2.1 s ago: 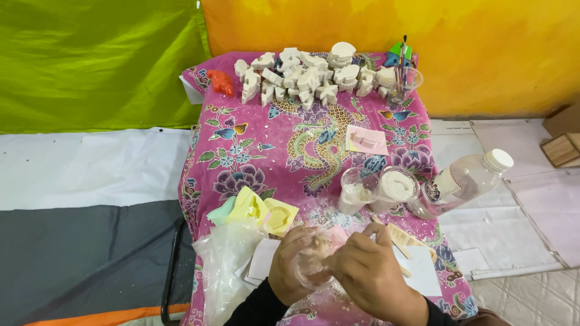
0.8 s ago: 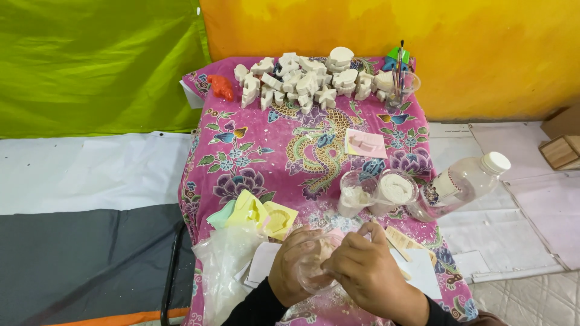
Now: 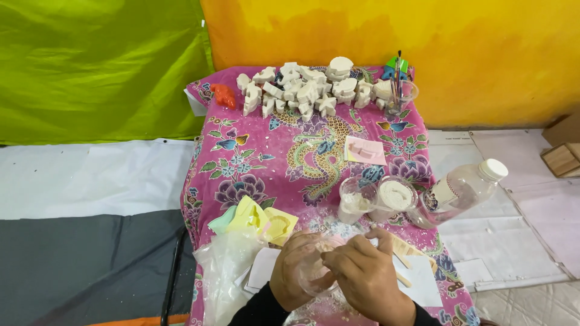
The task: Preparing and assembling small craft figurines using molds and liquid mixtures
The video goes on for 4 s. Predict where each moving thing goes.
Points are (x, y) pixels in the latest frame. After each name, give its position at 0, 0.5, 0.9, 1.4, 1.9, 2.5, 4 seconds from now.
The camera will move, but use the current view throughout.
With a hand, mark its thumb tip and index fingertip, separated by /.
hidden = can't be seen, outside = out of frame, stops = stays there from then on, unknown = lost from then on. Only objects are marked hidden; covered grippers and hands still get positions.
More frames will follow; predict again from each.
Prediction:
clear plastic spoon: (322, 263) (318, 261) (323, 257) (325, 255) (323, 252) (317, 260) (314, 274)
left hand: (335, 267)/(311, 247) (331, 268)/(313, 253) (336, 267)/(309, 253) (333, 266)/(308, 253) (333, 269)/(309, 253) (329, 266)/(310, 252) (324, 269)/(308, 254)
right hand: (334, 256)/(326, 261) (324, 262)/(322, 263) (333, 261)/(326, 262) (335, 259)/(328, 262) (329, 256)/(325, 258) (320, 262)/(319, 264) (326, 264)/(328, 278)

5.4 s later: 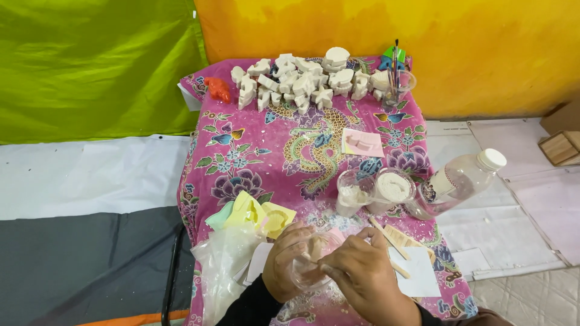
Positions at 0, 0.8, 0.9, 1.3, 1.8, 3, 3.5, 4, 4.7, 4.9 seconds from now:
clear plastic mixing cup: (309, 264) (308, 262) (310, 260) (309, 263) (309, 261) (311, 250) (315, 251) (313, 248) (292, 236) (283, 236)
clear plastic spoon: (314, 267) (314, 253) (315, 254) (314, 257) (313, 256) (314, 244) (326, 247) (329, 248) (363, 241) (365, 247)
left hand: (329, 262)/(303, 245) (326, 259)/(302, 241) (323, 254)/(303, 242) (325, 262)/(303, 246) (325, 261)/(304, 244) (315, 247)/(306, 236) (329, 250)/(310, 249) (330, 252)/(306, 252) (314, 244)/(276, 240) (306, 242)/(269, 239)
right hand: (323, 266)/(325, 267) (321, 252)/(318, 255) (326, 253)/(326, 262) (324, 257)/(320, 270) (321, 254)/(317, 264) (324, 245)/(321, 253) (329, 249)/(325, 247) (349, 244)/(340, 244) (396, 238)/(391, 238) (394, 244)/(386, 244)

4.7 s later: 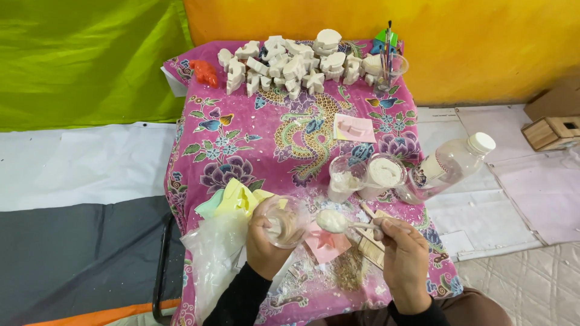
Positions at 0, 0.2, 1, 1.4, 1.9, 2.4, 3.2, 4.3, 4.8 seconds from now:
clear plastic mixing cup: (284, 222) (275, 223) (276, 223) (276, 223) (277, 223) (280, 224) (302, 242) (309, 224) (288, 220)
clear plastic spoon: (354, 225) (357, 231) (350, 232) (346, 234) (346, 235) (344, 232) (317, 245) (323, 232) (351, 224)
left hand: (306, 229)/(268, 226) (298, 228)/(260, 225) (298, 228)/(262, 227) (299, 228)/(262, 227) (299, 228)/(262, 226) (302, 233)/(265, 226) (319, 255)/(308, 232) (303, 223)/(301, 227) (309, 231)/(276, 219)
right hand: (387, 222)/(382, 222) (385, 228)/(377, 228) (373, 232)/(367, 237) (368, 236)/(363, 242) (366, 234)/(359, 239) (360, 230)/(354, 236) (324, 251)/(319, 245) (342, 229)/(334, 229) (386, 226)/(382, 225)

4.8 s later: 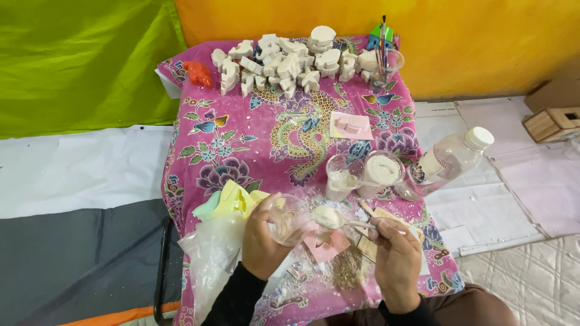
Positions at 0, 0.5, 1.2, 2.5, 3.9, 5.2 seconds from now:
clear plastic mixing cup: (285, 220) (269, 221) (269, 220) (274, 222) stops
clear plastic spoon: (350, 223) (348, 231) (345, 230) (345, 231) (333, 234) (345, 228)
left hand: (306, 231)/(273, 220) (290, 229)/(256, 225) (290, 227)/(256, 224) (295, 229)/(260, 224) stops
right hand: (385, 224)/(380, 222) (369, 232)/(363, 234) (369, 232)/(362, 233) (358, 232)/(353, 238) (342, 229)/(338, 236) (348, 226)/(349, 230)

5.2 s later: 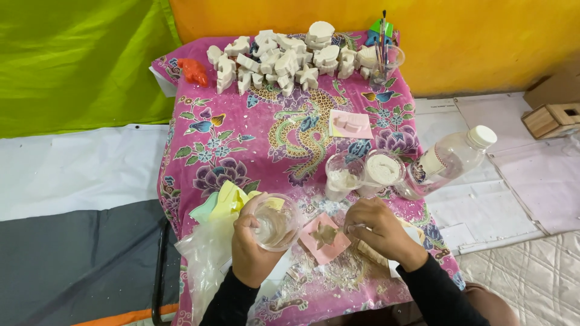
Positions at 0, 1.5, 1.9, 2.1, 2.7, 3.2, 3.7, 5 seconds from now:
clear plastic mixing cup: (273, 223) (301, 244) (301, 244) (298, 245) (302, 244) (314, 236) (298, 224) (267, 224)
clear plastic spoon: (344, 229) (303, 261) (299, 258) (301, 260) (303, 243) (324, 232) (340, 223) (339, 247)
left hand: (296, 230)/(258, 226) (313, 252)/(300, 216) (314, 253)/(303, 229) (312, 252)/(284, 245) (318, 251)/(300, 228) (320, 231)/(310, 233) (314, 229)/(283, 220) (289, 231)/(251, 230)
right hand: (348, 226)/(349, 231) (310, 271)/(299, 270) (311, 267)/(307, 269) (318, 282)/(310, 276) (311, 245)/(310, 250) (319, 233)/(314, 249) (375, 224)/(364, 222) (353, 262)/(346, 258)

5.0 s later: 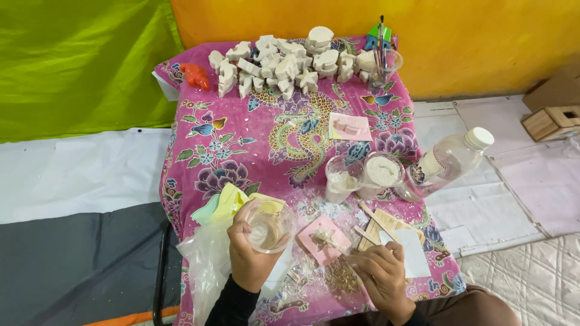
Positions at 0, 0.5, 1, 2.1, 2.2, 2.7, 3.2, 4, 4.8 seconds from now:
clear plastic spoon: (340, 249) (343, 245) (342, 241) (343, 246) (342, 248) (342, 246) (341, 246) (339, 237) (337, 239)
right hand: (354, 264)/(347, 260) (355, 257)/(353, 253) (351, 250)/(351, 253) (348, 249)/(351, 252) (347, 251)/(350, 254) (345, 247)/(349, 253) (347, 242)/(347, 246) (341, 236)/(346, 241) (341, 240)/(344, 244)

